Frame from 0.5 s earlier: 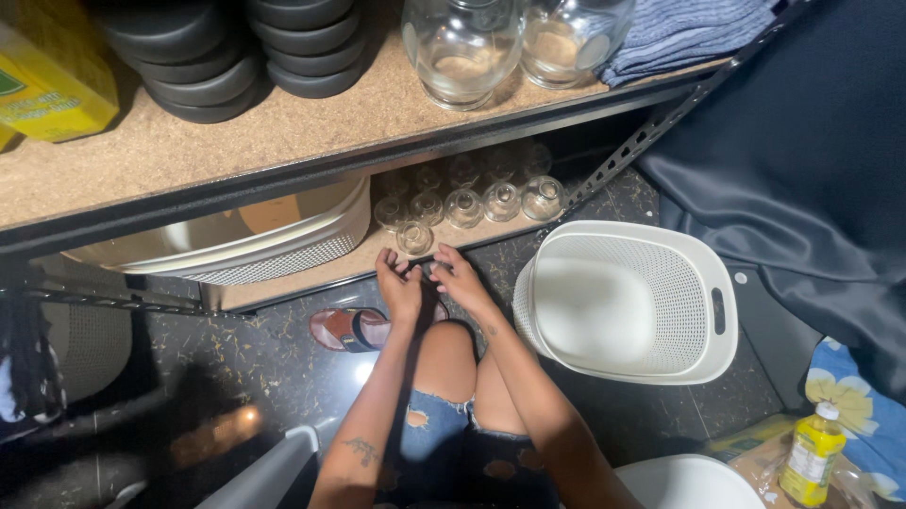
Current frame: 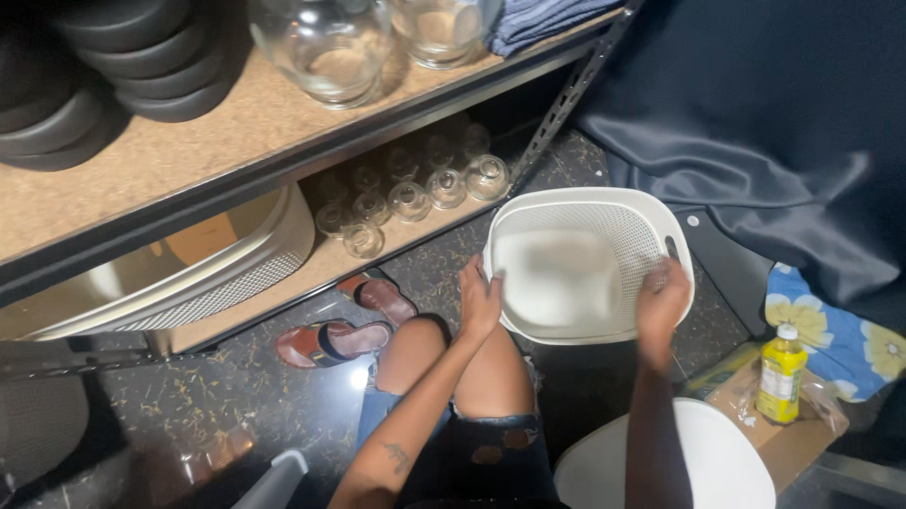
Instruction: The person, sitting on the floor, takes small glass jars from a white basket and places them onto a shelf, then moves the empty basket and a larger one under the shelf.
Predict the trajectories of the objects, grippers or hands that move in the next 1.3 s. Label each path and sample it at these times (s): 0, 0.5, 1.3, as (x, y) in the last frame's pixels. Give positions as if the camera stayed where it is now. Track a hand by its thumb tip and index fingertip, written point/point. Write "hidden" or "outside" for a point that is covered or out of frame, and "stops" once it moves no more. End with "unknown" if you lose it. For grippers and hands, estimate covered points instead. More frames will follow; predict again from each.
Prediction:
white perforated plastic basket: (587, 266) (599, 268) (609, 285)
left hand: (495, 274)/(475, 253) (506, 239)/(502, 233) (526, 233)/(528, 226)
right hand: (651, 271)/(660, 254) (690, 269)/(692, 289) (690, 330)/(693, 340)

